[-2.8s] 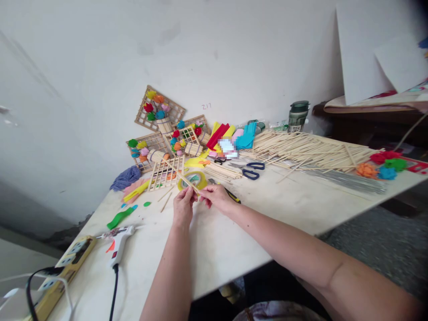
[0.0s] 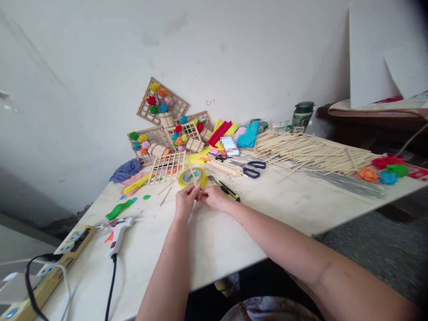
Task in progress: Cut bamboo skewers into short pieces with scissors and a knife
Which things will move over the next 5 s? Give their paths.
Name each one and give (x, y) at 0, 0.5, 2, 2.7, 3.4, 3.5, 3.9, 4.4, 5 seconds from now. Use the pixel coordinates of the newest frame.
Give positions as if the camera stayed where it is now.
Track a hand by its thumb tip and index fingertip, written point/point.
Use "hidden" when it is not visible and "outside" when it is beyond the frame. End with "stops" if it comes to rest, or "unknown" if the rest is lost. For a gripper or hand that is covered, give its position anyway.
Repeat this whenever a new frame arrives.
short bamboo stick: (195, 183) (195, 183) (193, 187) (190, 192) (189, 198) (188, 199) (188, 199) (187, 198) (185, 193)
long bamboo skewer: (192, 174) (192, 174) (191, 175) (191, 182) (192, 190) (192, 191) (192, 190) (191, 190) (189, 186)
yellow and black utility knife: (227, 190) (227, 190) (214, 178) (223, 187) (212, 186) (210, 187) (208, 188) (204, 189) (202, 187)
left hand: (201, 185)/(202, 191) (201, 185)/(202, 192) (196, 186)/(197, 187) (194, 191)/(194, 193) (191, 198)/(192, 198) (192, 198)/(192, 198) (192, 197)/(192, 198) (190, 197)/(191, 198) (190, 193)/(189, 196)
right hand: (199, 198)/(200, 202) (199, 201)/(202, 204) (208, 187)/(208, 188) (216, 183)/(222, 180) (211, 192)/(211, 184) (211, 192)/(211, 186) (210, 193)/(211, 188) stops

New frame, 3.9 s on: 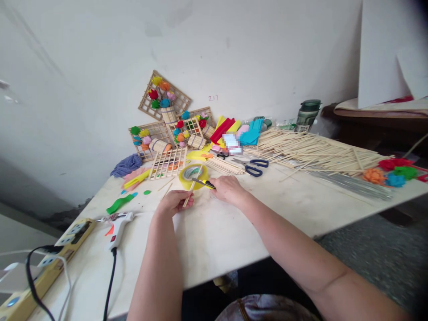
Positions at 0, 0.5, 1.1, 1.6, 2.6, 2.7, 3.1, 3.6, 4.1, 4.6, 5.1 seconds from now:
short bamboo stick: (189, 195) (188, 195) (186, 189) (184, 186) (156, 193) stops
yellow and black utility knife: (211, 185) (208, 185) (206, 183) (204, 185) (203, 185) (203, 185) (202, 185) (201, 183) (203, 185) (200, 181) (206, 189)
left hand: (193, 194)/(193, 195) (191, 194)/(192, 194) (190, 190)/(189, 193) (187, 185)/(185, 190) (189, 185)/(188, 188) stops
right hand: (211, 190)/(212, 185) (210, 191)/(211, 187) (208, 191)/(210, 186) (207, 193)/(209, 190) (206, 194)/(208, 191) (208, 194)/(207, 191) (208, 195)/(205, 190) (206, 194)/(203, 189) (211, 195)/(207, 191) (205, 191)/(203, 187) (207, 195)/(205, 187)

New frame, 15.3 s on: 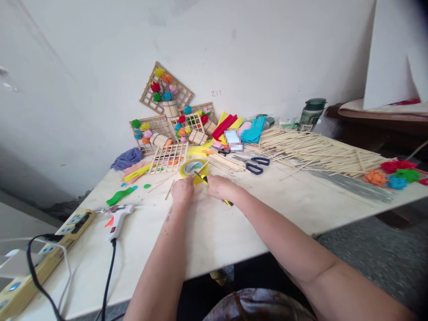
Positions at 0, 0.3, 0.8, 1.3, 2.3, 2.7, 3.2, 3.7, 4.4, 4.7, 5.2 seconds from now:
right hand: (206, 188)/(208, 187) (202, 184)/(205, 183) (205, 187)/(208, 185) (204, 189)/(206, 180) (208, 188)/(205, 180) (212, 190)/(208, 181) (205, 188)/(204, 174) (208, 188)/(206, 175) (211, 187)/(210, 179) (209, 189)/(205, 173) (210, 187)/(208, 173)

